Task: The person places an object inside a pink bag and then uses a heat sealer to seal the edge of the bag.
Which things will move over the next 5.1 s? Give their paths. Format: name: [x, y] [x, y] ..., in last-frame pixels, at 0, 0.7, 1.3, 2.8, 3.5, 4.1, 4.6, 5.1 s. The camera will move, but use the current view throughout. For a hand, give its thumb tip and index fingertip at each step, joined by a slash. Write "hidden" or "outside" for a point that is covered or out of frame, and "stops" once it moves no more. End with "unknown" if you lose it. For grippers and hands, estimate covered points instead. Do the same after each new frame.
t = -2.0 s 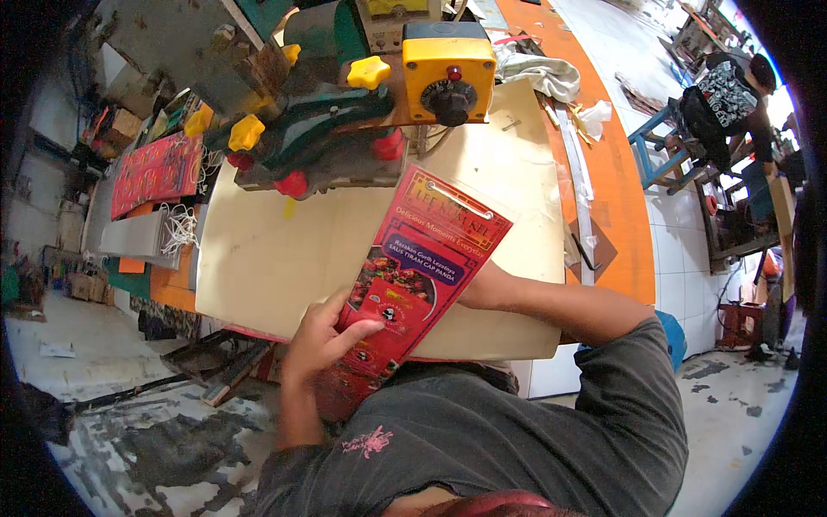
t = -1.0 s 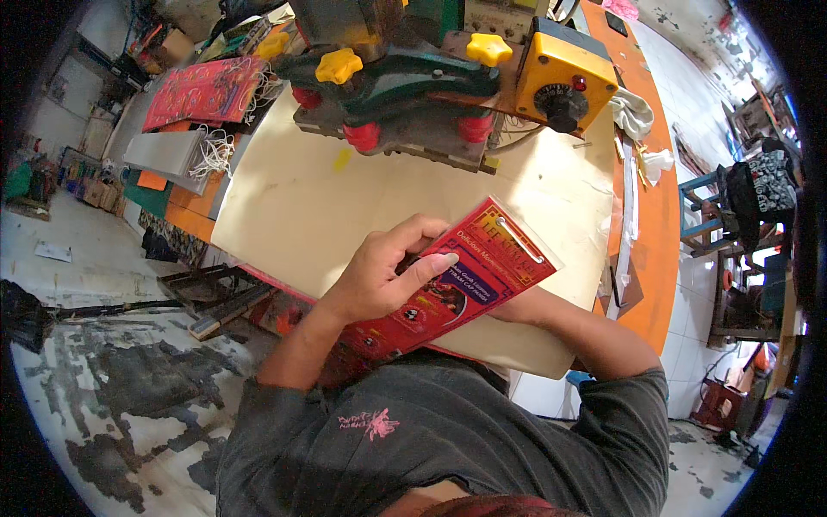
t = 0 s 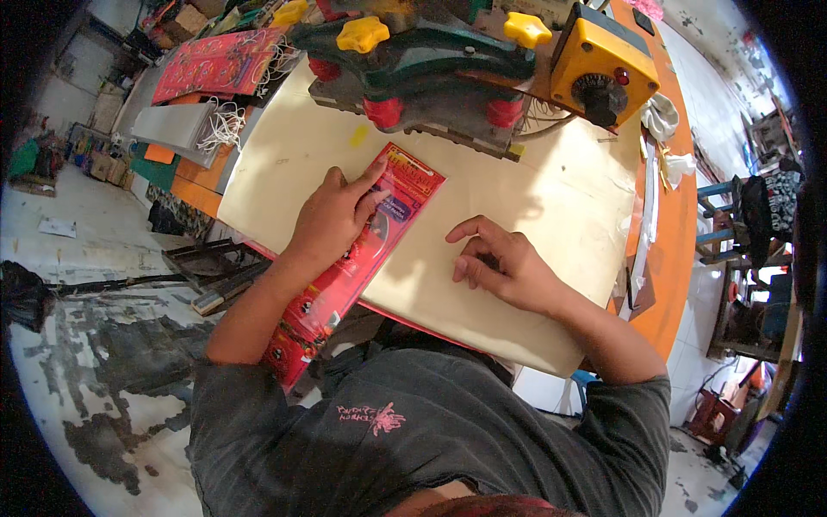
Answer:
long pink printed plastic bag: [354, 269] [355, 276] [372, 274] [387, 275] stops
left hand: [376, 197]/[383, 159] [388, 200]/[409, 170] [405, 176]/[419, 149] [420, 173]/[429, 145] [417, 173]/[429, 143] [420, 170]/[432, 140] [415, 172]/[426, 143] [417, 172]/[426, 148]
right hand: [464, 264]/[458, 242] [463, 265]/[455, 246] [468, 267]/[457, 250] [473, 256]/[467, 251] stops

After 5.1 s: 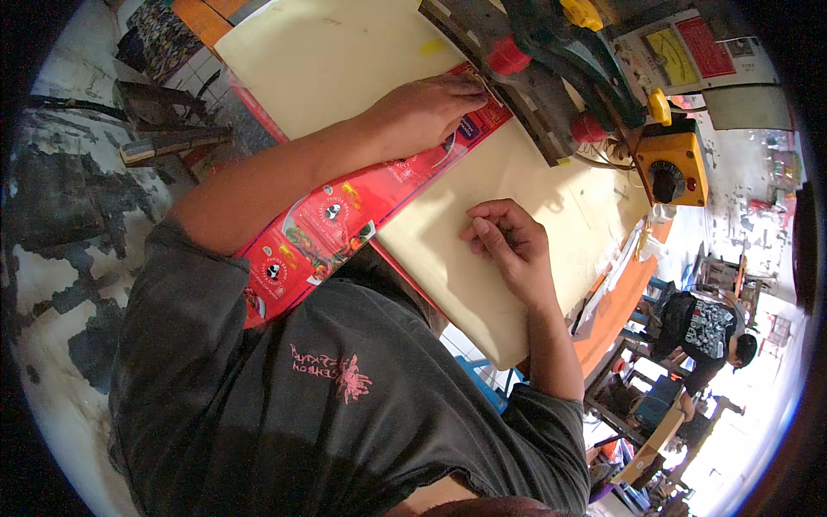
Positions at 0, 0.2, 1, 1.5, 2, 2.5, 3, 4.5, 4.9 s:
long pink printed plastic bag: [368, 191] [367, 192] [366, 197] [366, 209] [369, 212] [368, 212] [368, 211] [361, 194] [361, 195]
left hand: [462, 115]/[483, 99] [463, 116]/[483, 100] [450, 130]/[474, 105] [431, 150]/[453, 121] [422, 158]/[448, 126] [421, 157]/[449, 126] [423, 152]/[449, 126] [455, 143]/[476, 105] [457, 145]/[476, 104]

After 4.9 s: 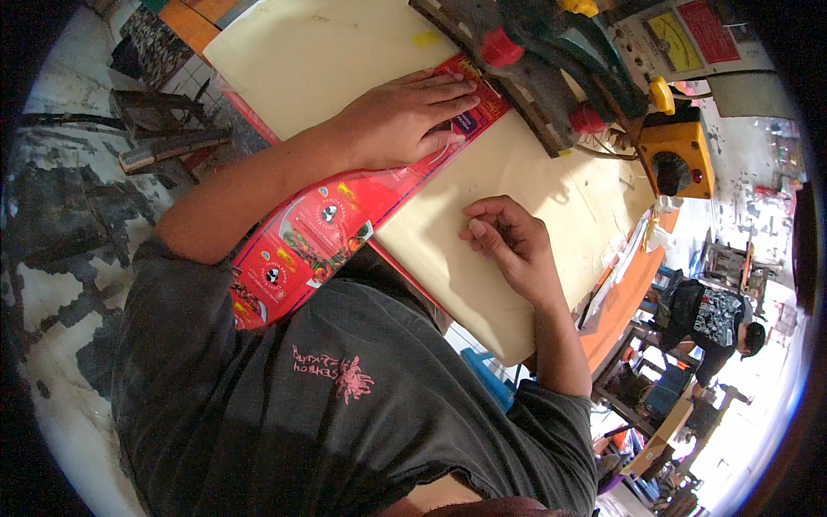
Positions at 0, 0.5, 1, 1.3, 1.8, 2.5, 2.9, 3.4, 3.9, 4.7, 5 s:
long pink printed plastic bag: [362, 194] [362, 189] [364, 196] [377, 201] [385, 202] [359, 215] [351, 219] [362, 219] [371, 218] [372, 225] [371, 169]
left hand: [457, 139]/[475, 96] [449, 131]/[460, 72] [433, 167]/[465, 105] [421, 193]/[475, 136] [425, 202]/[474, 145] [401, 235]/[467, 190] [388, 247]/[465, 215] [397, 236]/[466, 205] [412, 227]/[470, 189] [429, 244]/[481, 198] [359, 155]/[370, 106]
right hand: [477, 224]/[472, 214] [477, 224]/[471, 214] [509, 207]/[511, 199] [526, 205]/[534, 193] [527, 214]/[530, 204] [544, 198]/[550, 194] [591, 200]/[599, 201] [565, 237]/[569, 222] [523, 288]/[524, 288] [502, 248]/[488, 250] [535, 237]/[516, 234]

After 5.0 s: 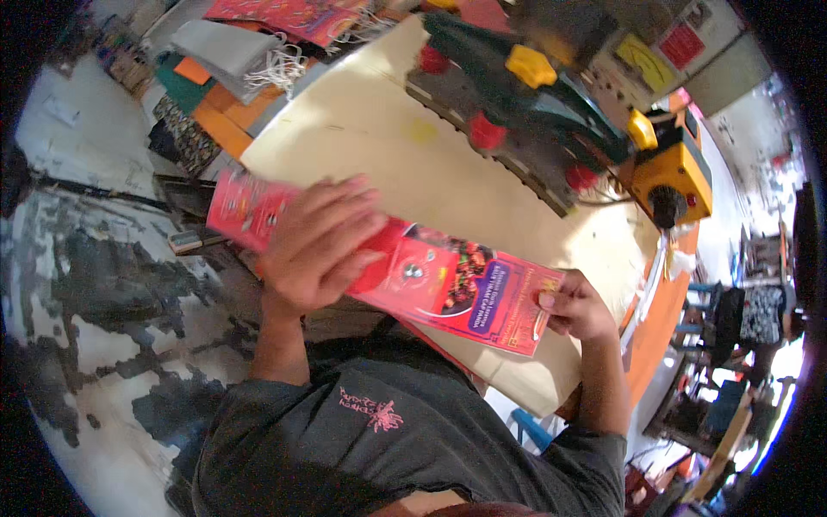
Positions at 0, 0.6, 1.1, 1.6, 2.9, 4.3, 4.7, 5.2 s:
long pink printed plastic bag: [388, 262] [339, 193] [269, 136] [305, 110] [146, 92] outside stops
left hand: [374, 254]/[376, 215] [250, 172]/[272, 156] [245, 105]/[264, 89] [287, 138]/[297, 112] [106, 108]/[92, 110] outside [250, 36]/[239, 31] [253, 57]/[236, 53]
right hand: [543, 297]/[528, 297] [519, 310]/[508, 293] [498, 316]/[481, 291] stops

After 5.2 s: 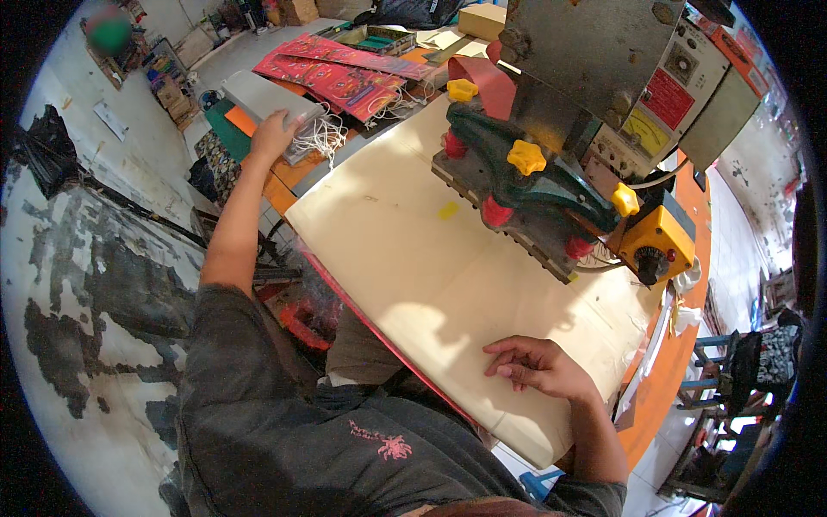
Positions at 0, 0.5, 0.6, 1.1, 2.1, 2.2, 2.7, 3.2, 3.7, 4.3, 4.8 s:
long pink printed plastic bag: [267, 98] [270, 98] [272, 98] [271, 100] [325, 126] [427, 193] [421, 277] [431, 323] [431, 328] [394, 328] [399, 328]
left hand: [304, 118]/[288, 110] [301, 121]/[304, 104] [300, 123]/[309, 99] [290, 130]/[297, 117] [351, 134]/[350, 119] [397, 169]/[398, 133] [450, 197]/[443, 174] [472, 257]/[457, 247] [471, 257]/[472, 238] [473, 287]/[485, 243] [484, 273]/[490, 230]

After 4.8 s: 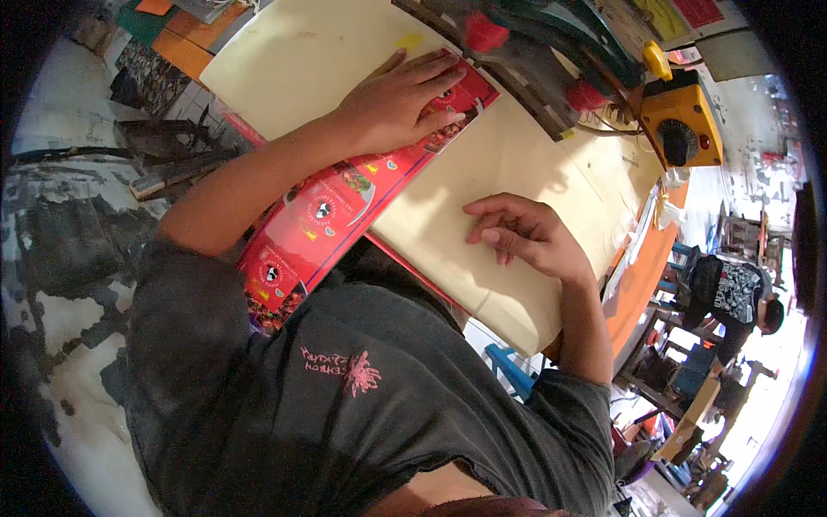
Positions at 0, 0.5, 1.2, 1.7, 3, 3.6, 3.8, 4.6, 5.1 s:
long pink printed plastic bag: [351, 190] [356, 193] [362, 197] [362, 198] [364, 200] [363, 199] [363, 198] [361, 215] [362, 216]
left hand: [453, 119]/[460, 69] [459, 116]/[462, 69] [464, 119]/[465, 68] [464, 119]/[464, 67] [464, 121]/[465, 73] [466, 120]/[467, 74] [455, 121]/[458, 83] [412, 167]/[434, 137] [408, 167]/[434, 137]
right hand: [489, 237]/[471, 213] [489, 235]/[474, 211] [493, 232]/[477, 209] [493, 233]/[477, 209] [491, 235]/[476, 210] [494, 235]/[478, 210] [492, 235]/[477, 210] [490, 241]/[488, 238] [489, 241]/[489, 238]

